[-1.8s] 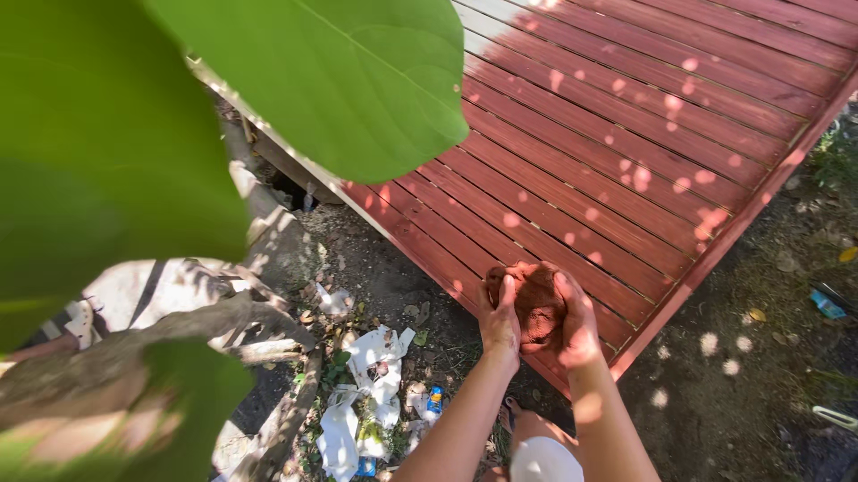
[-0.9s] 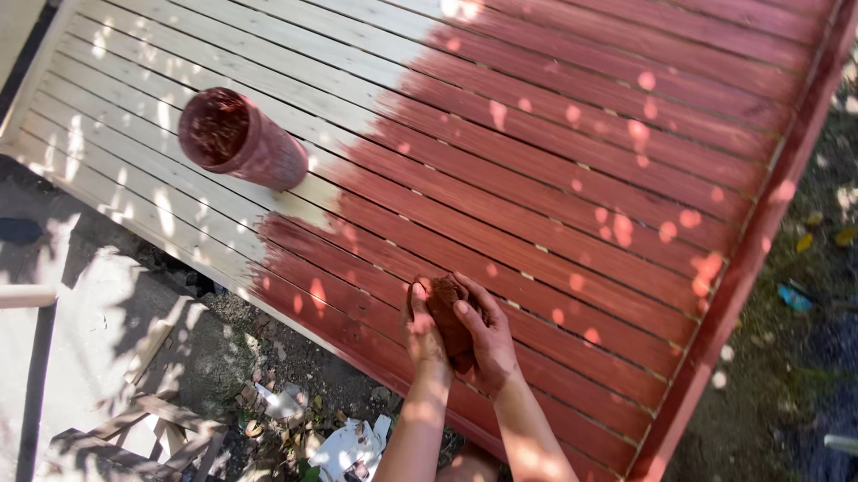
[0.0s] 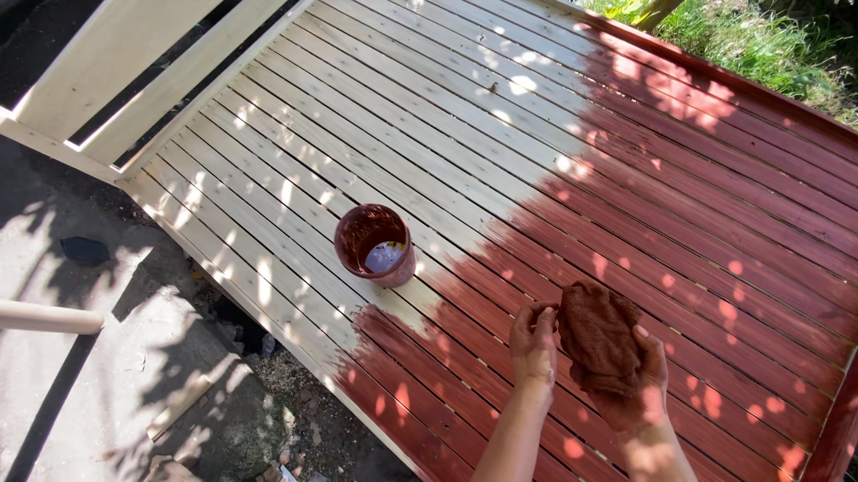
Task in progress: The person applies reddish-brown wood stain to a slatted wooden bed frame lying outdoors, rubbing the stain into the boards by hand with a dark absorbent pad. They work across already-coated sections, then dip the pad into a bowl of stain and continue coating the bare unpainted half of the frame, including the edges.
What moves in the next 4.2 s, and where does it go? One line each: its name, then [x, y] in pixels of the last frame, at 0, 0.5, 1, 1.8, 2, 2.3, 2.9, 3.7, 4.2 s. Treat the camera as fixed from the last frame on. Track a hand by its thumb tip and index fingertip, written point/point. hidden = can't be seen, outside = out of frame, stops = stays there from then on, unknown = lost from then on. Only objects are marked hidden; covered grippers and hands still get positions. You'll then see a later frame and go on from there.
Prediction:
stain-soaked brown cloth pad: [599, 337] [523, 259] [529, 265] [455, 247] [412, 242] [371, 263] [395, 299] [398, 282] hidden
plastic stain bucket: [375, 246] [375, 246] [375, 246] [375, 246] [375, 246] [375, 246] [375, 246] [375, 246] [386, 269]
left hand: [545, 310]/[552, 309] [455, 248]/[461, 248] [481, 230]/[486, 229] [388, 219]/[396, 213] [371, 219]/[384, 211] [355, 207]/[385, 217] [385, 235]/[389, 246] [391, 279]/[392, 273] [396, 259]/[396, 247]
right hand: [639, 328]/[594, 309] [561, 247]/[525, 219] [579, 272]/[546, 224] [495, 250]/[457, 217] [427, 263]/[414, 219] [379, 285]/[375, 239] [429, 312]/[430, 285] [411, 277]/[415, 266] [379, 302]/[392, 294]

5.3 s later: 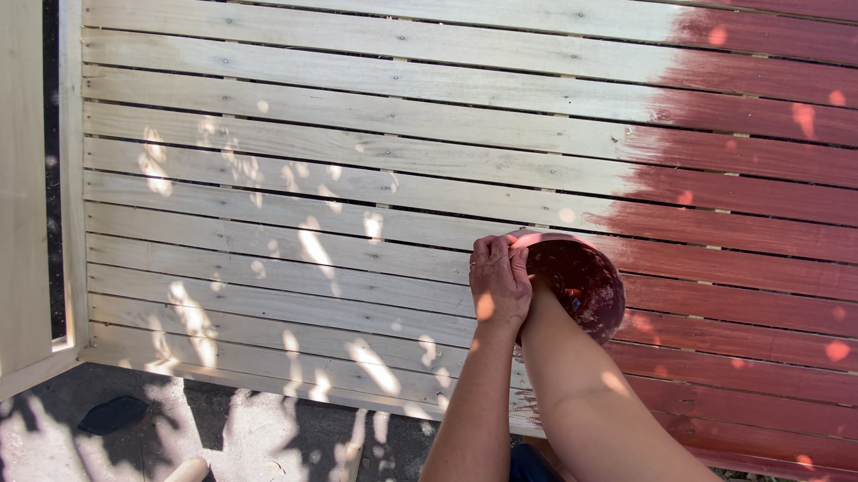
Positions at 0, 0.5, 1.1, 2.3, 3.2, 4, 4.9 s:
stain-soaked brown cloth pad: hidden hidden [539, 304] [635, 321] hidden hidden [727, 318]
plastic stain bucket: [563, 287] [564, 295] [552, 302] [685, 352] [761, 360] [768, 356] [795, 350]
left hand: [522, 250]/[512, 242] [523, 248]/[515, 243] [508, 250]/[500, 248] [604, 327]/[596, 294] [718, 304]/[651, 273] [732, 302]/[663, 291] [687, 297]/[683, 278]
right hand: [507, 295]/[510, 280] [514, 297]/[510, 282] [534, 318]/[530, 294] [618, 338]/[612, 322] [649, 314]/[642, 295] [647, 314]/[638, 296] [728, 327]/[737, 309]

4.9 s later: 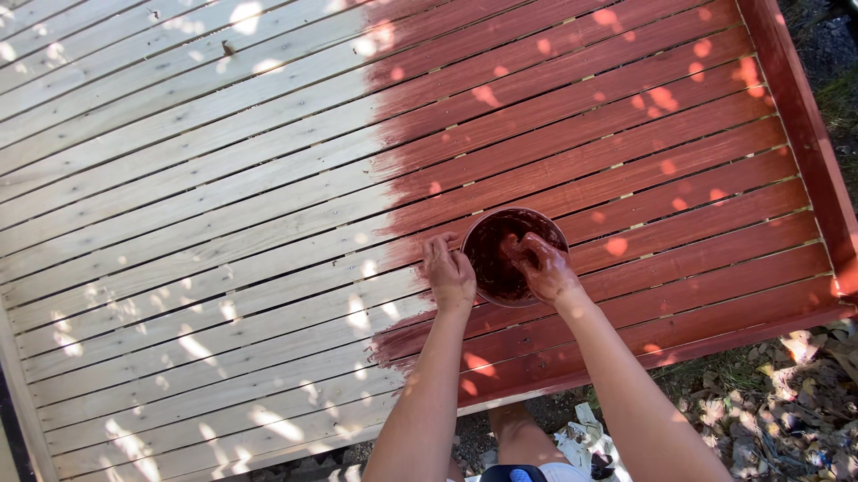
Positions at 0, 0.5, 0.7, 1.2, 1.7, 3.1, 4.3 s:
stain-soaked brown cloth pad: [515, 250] [535, 238] [546, 236] [504, 245] [510, 252] [516, 266] [513, 262]
left hand: [463, 249]/[458, 237] [505, 280]/[495, 223] [536, 276]/[513, 229] [512, 260]/[488, 232] [502, 268]/[486, 231] [498, 230]/[489, 250] [492, 221]/[522, 232]
right hand: [517, 257]/[521, 240] [560, 238]/[557, 224] [578, 229]/[582, 213] [530, 237]/[525, 230] [530, 215]/[511, 222] [517, 234]/[521, 237] [515, 242]/[522, 229]

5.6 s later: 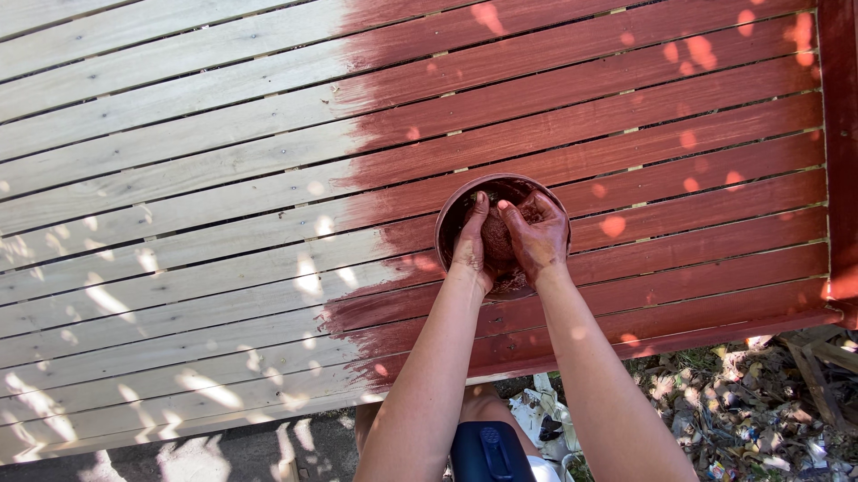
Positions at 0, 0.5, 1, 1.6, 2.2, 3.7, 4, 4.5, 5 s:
left hand: [479, 194]/[503, 202] [486, 201]/[506, 209] [493, 214]/[502, 212] [510, 207]/[506, 212] [500, 215]/[499, 217] [493, 212]/[489, 209] [495, 213]/[501, 210] [500, 215]/[498, 218] [495, 223]/[493, 222]
right hand: [501, 203]/[509, 212] [501, 215]/[516, 220] [501, 221]/[514, 219] [501, 223]/[514, 220] [506, 227]/[515, 227] [506, 226]/[519, 197] [491, 232]/[512, 217] [500, 231]/[515, 238] [503, 235]/[514, 239]

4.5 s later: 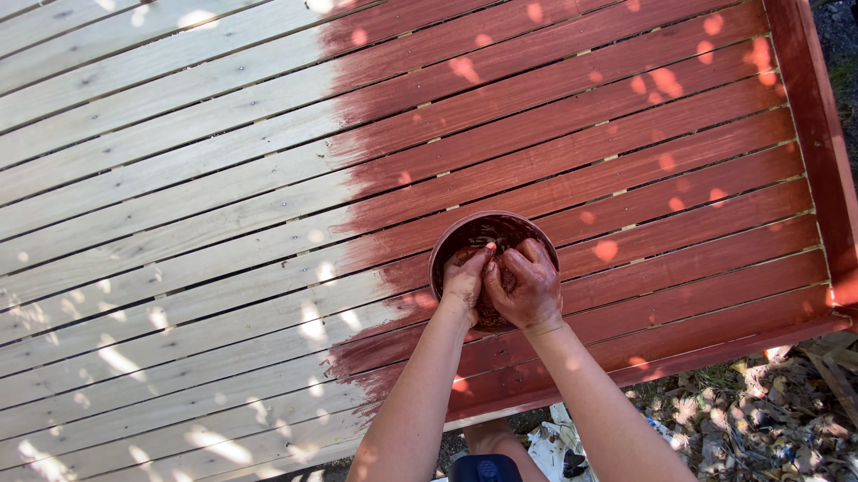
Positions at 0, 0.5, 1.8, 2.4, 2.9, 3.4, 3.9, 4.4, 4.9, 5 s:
left hand: [492, 246]/[491, 249] [489, 254]/[488, 253] [478, 246]/[486, 250] [484, 248]/[486, 250] [485, 241]/[489, 246] [477, 246]/[491, 247] [486, 257]/[497, 262] [483, 259]/[493, 263] stops
right hand: [492, 262]/[506, 268] [495, 266]/[506, 269] [495, 254]/[507, 269] [496, 257]/[507, 270] [491, 263]/[502, 253] [472, 276]/[490, 243] [486, 272]/[498, 273] [489, 272]/[500, 272] [500, 263]/[504, 260] [502, 267]/[503, 259]

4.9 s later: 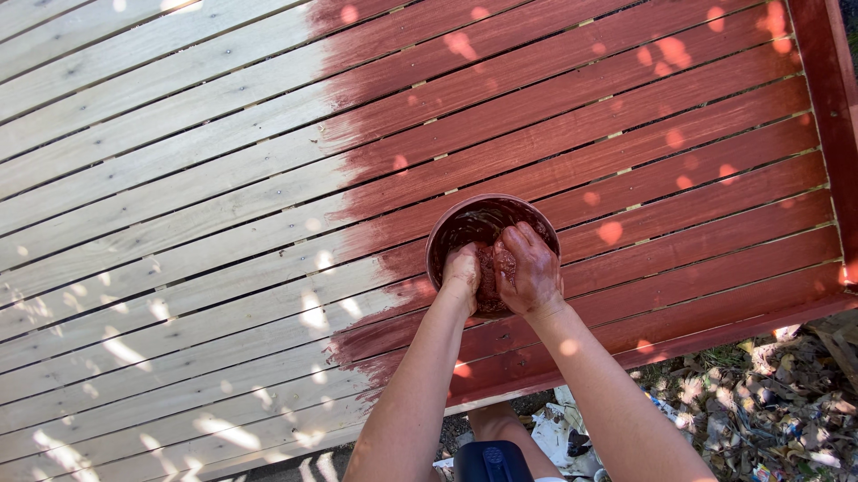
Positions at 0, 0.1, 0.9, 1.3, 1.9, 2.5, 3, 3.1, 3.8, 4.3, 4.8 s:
stain-soaked brown cloth pad: [491, 268] [490, 267] [494, 258] [499, 252] [501, 242] [282, 328] [140, 407] [129, 408] [113, 420] [87, 420] [123, 379]
left hand: [479, 244]/[491, 244] [479, 244]/[491, 245] [482, 221]/[479, 216] [492, 224]/[481, 215] [496, 250]/[471, 210] [244, 319]/[249, 295] [111, 429]/[80, 380] [106, 438]/[60, 386] [121, 415]/[113, 399] [18, 396]/[1, 407] outside
right hand: [499, 247]/[503, 243] [501, 250]/[502, 242] [506, 236]/[508, 232] [502, 228]/[507, 224] [526, 201]/[522, 208] [319, 346]/[301, 294] [168, 423]/[158, 359] [153, 415]/[157, 360] [36, 456]/[84, 412] [58, 434]/[78, 384] [205, 305]/[195, 287]

